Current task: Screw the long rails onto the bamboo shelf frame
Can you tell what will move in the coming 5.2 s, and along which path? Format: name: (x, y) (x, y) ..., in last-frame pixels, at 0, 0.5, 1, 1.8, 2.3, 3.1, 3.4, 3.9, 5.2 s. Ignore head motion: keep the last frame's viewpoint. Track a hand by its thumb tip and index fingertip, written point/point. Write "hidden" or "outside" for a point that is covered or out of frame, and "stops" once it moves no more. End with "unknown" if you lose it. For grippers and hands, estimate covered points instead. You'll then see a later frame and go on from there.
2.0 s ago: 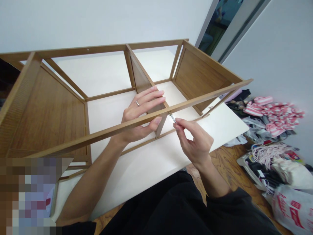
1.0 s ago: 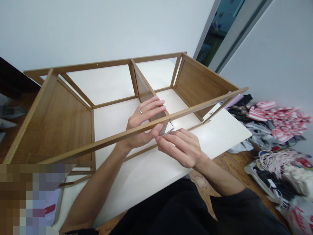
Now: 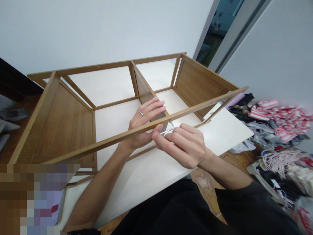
silver L-shaped hex key: (169, 131) (172, 128) (176, 125) (176, 128) (172, 130) (170, 130) (170, 122) hidden (180, 125)
right hand: (160, 136)/(155, 139) (166, 125)/(163, 125) (182, 116)/(181, 115) (181, 131)/(181, 130) (170, 136)/(171, 138) (158, 137)/(159, 140) (156, 133)/(156, 140) (162, 120)/(164, 121) (185, 124)/(186, 125)

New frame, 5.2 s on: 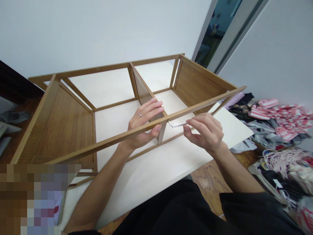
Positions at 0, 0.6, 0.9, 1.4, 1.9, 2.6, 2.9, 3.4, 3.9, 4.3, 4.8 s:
silver L-shaped hex key: (178, 125) (171, 130) (169, 130) (168, 130) (169, 128) (171, 125) (173, 123) (179, 123) (175, 127) (172, 129) (168, 130)
right hand: (183, 124)/(185, 125) (169, 136)/(168, 137) (164, 138)/(165, 139) (159, 138)/(160, 143) (157, 128)/(154, 130) (167, 120)/(163, 117) (179, 115)/(176, 109) (190, 117)/(189, 113) (179, 127)/(177, 127) (170, 134)/(169, 133) (160, 138)/(165, 142)

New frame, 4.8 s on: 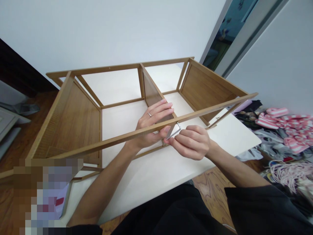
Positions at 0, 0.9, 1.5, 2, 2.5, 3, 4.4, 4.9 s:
silver L-shaped hex key: (176, 132) (178, 127) (179, 123) (183, 125) (187, 123) (187, 124) (184, 128) (182, 129)
right hand: (167, 139)/(172, 143) (163, 135)/(160, 137) (181, 116)/(184, 114) (189, 114)/(190, 117) (193, 121)/(195, 116) (192, 124)/(197, 120) (188, 128)/(189, 130) (185, 131)/(185, 133)

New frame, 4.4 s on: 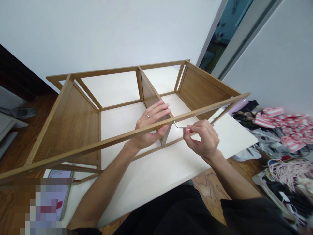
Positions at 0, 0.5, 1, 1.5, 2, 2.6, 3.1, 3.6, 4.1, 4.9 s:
silver L-shaped hex key: (181, 127) (179, 128) (178, 129) (177, 129) (177, 128) (177, 128) (176, 129) (210, 138) (226, 133) hidden
left hand: (167, 125)/(173, 111) (168, 125)/(173, 112) (167, 125)/(174, 112) (167, 124)/(173, 112) (168, 124)/(172, 112) (168, 124)/(172, 113) (167, 125)/(171, 118) (167, 128)/(171, 111) (206, 152)/(205, 152) (223, 136)/(225, 134)
right hand: (185, 128)/(186, 130) (182, 130)/(182, 132) (181, 131)/(181, 134) (180, 132)/(180, 136) (179, 131)/(178, 133) (178, 130)/(179, 134) (178, 131)/(179, 136) (204, 140)/(202, 134) (225, 134)/(222, 135) (222, 117)/(221, 117)

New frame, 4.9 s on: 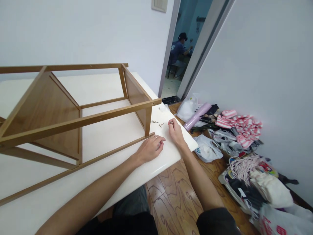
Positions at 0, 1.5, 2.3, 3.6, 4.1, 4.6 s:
silver L-shaped hex key: hidden (70, 183) (59, 185) (45, 171) (42, 175) (47, 171)
small metal screw: hidden hidden (43, 181) (39, 173) (38, 174) hidden
left hand: (161, 143)/(165, 141) (50, 187)/(42, 182) (33, 181)/(48, 176) (36, 174)/(43, 170) (34, 175)/(48, 170) (40, 176)/(50, 171)
right hand: (165, 122)/(166, 122) (58, 180)/(55, 177) (51, 178)/(41, 178) (55, 169)/(41, 174) (44, 178)/(40, 182) (46, 174)/(49, 179)

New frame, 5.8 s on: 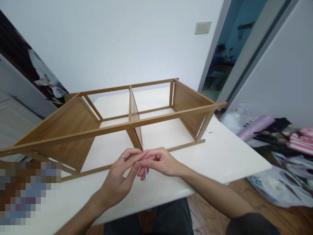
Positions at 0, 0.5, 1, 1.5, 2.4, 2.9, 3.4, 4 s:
silver L-shaped hex key: (146, 175) (224, 136) (228, 124) (227, 121) (222, 120) (224, 125) stops
small metal screw: hidden (227, 121) (225, 112) (224, 111) (224, 112) (227, 117) (228, 118) (224, 114)
left hand: (138, 161)/(147, 149) (215, 135)/(213, 133) (222, 112)/(217, 105) (216, 116)/(215, 112) (213, 116)/(217, 116) (212, 114)/(217, 116) (211, 117)/(217, 119) (212, 116)/(220, 107)
right hand: (141, 163)/(139, 166) (230, 127)/(228, 124) (230, 115)/(226, 115) (231, 114)/(228, 114) (227, 114)/(223, 113) (227, 119)/(225, 120) (227, 119)/(226, 122) (226, 118)/(226, 116)

